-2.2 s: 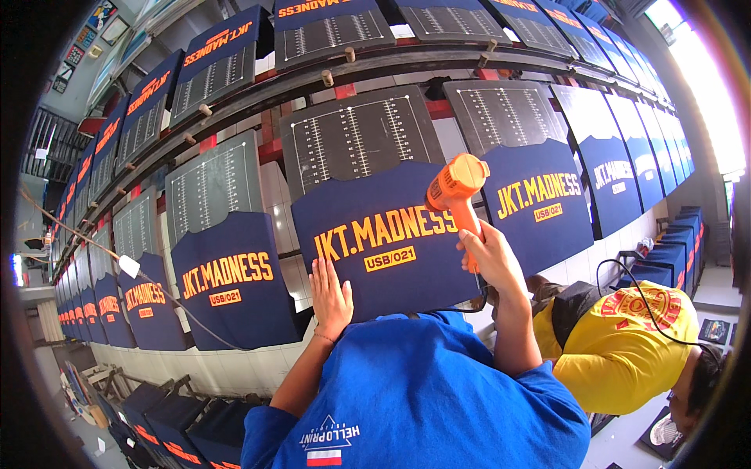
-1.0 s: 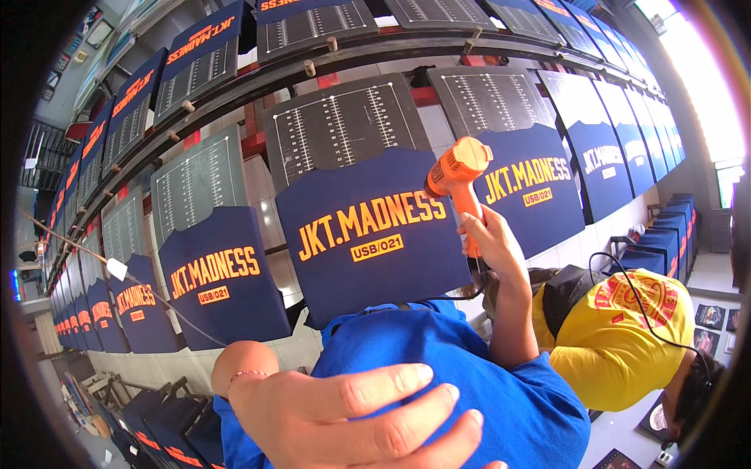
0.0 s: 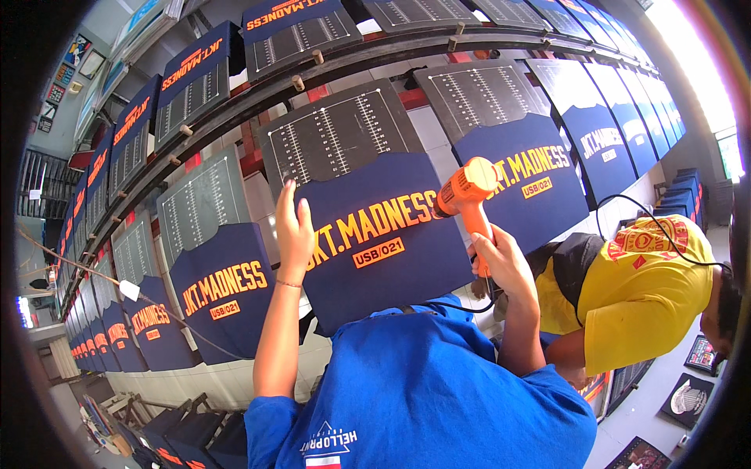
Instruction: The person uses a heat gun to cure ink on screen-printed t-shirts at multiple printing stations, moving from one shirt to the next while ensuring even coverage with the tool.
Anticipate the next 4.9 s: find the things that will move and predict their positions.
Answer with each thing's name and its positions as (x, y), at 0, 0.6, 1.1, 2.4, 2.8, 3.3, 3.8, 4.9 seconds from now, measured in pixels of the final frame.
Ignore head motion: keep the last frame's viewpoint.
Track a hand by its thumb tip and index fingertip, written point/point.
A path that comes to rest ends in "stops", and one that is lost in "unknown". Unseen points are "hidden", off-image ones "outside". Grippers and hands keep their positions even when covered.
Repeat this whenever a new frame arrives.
orange heat gun: (468, 197) (466, 204) (426, 233) (423, 242) (409, 242) (395, 248) (389, 245) (372, 250)
left hand: (302, 201)/(292, 182) (331, 252)/(310, 234) (331, 248)/(313, 226) (345, 274)/(331, 247) unknown
right hand: (473, 235)/(473, 240) (472, 243)/(472, 247) (438, 271)/(440, 274) (423, 283)/(425, 285) (411, 282)/(414, 282) (403, 287)/(408, 289) (393, 286)/(400, 288) (380, 293)/(388, 291)

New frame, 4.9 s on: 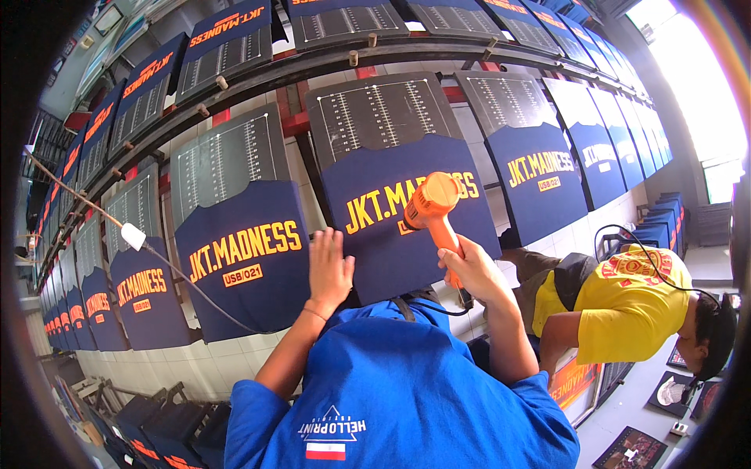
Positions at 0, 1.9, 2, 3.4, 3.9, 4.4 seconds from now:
orange heat gun: (433, 211) (455, 202) (444, 202) (361, 213) (360, 187) (433, 167)
left hand: (351, 259)/(337, 233) (248, 262)/(227, 256) (243, 262)/(221, 257) (234, 258)/(215, 258) (289, 258)/(269, 245) (482, 404)/(479, 413)
right hand: (440, 250)/(442, 252) (455, 240)/(455, 243) (446, 241)/(446, 244) (383, 254)/(391, 253) (377, 234)/(387, 200) (430, 239)/(427, 212)

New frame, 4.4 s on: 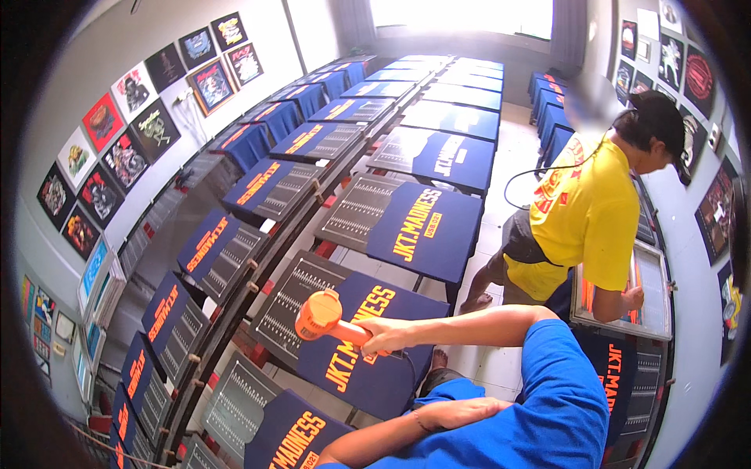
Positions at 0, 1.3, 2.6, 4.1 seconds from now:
orange heat gun: (326, 320) (441, 350) (464, 269) (465, 151)
black power cord with white socket: hidden hidden (360, 379) (322, 377)
left hand: (492, 408)/(518, 409) (262, 449)/(268, 446) (467, 340)/(473, 333) (478, 332)/(494, 337)
right hand: (364, 356)/(352, 343) (448, 382)/(448, 379) (465, 310)/(460, 295) (476, 189)/(454, 200)

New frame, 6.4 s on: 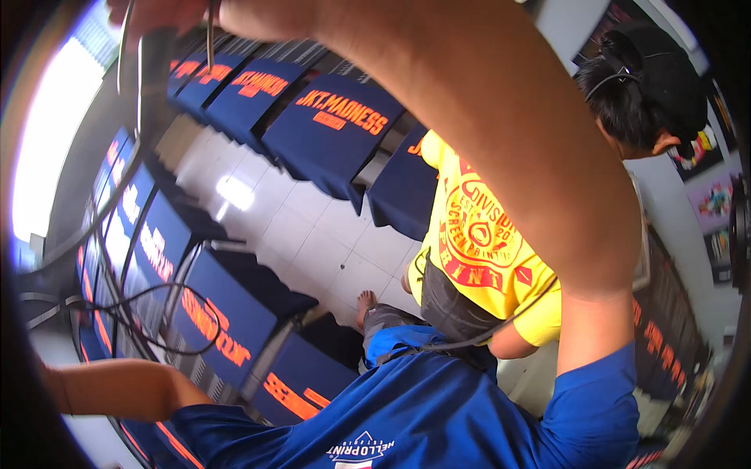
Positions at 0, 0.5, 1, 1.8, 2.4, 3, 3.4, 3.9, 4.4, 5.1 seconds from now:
orange heat gun: hidden hidden outside (76, 201) (125, 276) (241, 347) (334, 407) outside outside outside
black power cord with white socket: hidden hidden hidden (126, 317) (170, 387) outside outside (564, 439) outside outside

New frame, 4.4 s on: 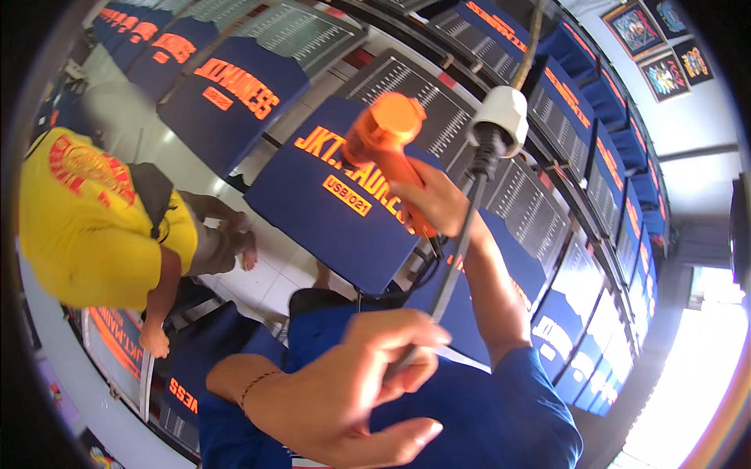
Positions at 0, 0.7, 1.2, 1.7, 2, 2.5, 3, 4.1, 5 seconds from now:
orange heat gun: (385, 141) (333, 94) (318, 105) (312, 117) (301, 121) (306, 116) (316, 105) (328, 104) (309, 118)
black power cord with white socket: (462, 240) (435, 52) (361, 146) (217, 129) (221, 136) (218, 123) (224, 123) stops
left hand: (423, 435)/(444, 333) (451, 259)/(483, 68) (316, 205)/(318, 186) (211, 161)/(216, 174) (201, 156)/(201, 158) (197, 164)/(190, 170) (198, 161)/(201, 170) stops
right hand: (390, 189)/(390, 185) (326, 128)/(337, 135) (316, 135)/(323, 142) (315, 150)/(323, 154) (304, 156)/(313, 157) (304, 155)/(313, 155) (314, 139)/(323, 142) (329, 135)/(336, 138) (310, 153)/(320, 153)

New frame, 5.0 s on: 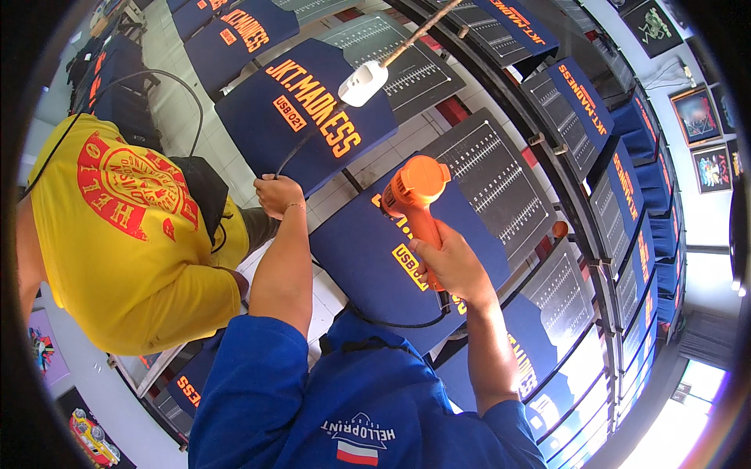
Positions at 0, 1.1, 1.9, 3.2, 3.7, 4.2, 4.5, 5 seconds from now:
orange heat gun: (415, 197) (431, 191) (451, 194) (430, 218) (436, 223) (443, 227) (452, 220) (468, 218)
black power cord with white socket: (303, 141) (307, 142) (305, 140) (305, 140) (305, 139) (301, 139) (324, 173) (386, 197)
left hand: (265, 176)/(266, 183) (267, 177)/(267, 184) (267, 177)/(267, 185) (265, 177)/(264, 185) (267, 176)/(264, 186) (269, 175)/(265, 181) (286, 209)/(279, 200) (335, 226)/(327, 217)
right hand: (412, 241)/(415, 233) (426, 233)/(429, 226) (444, 235)/(445, 229) (425, 262)/(429, 255) (432, 266)/(434, 256) (442, 269)/(444, 262) (450, 257)/(451, 256) (459, 253)/(456, 252)

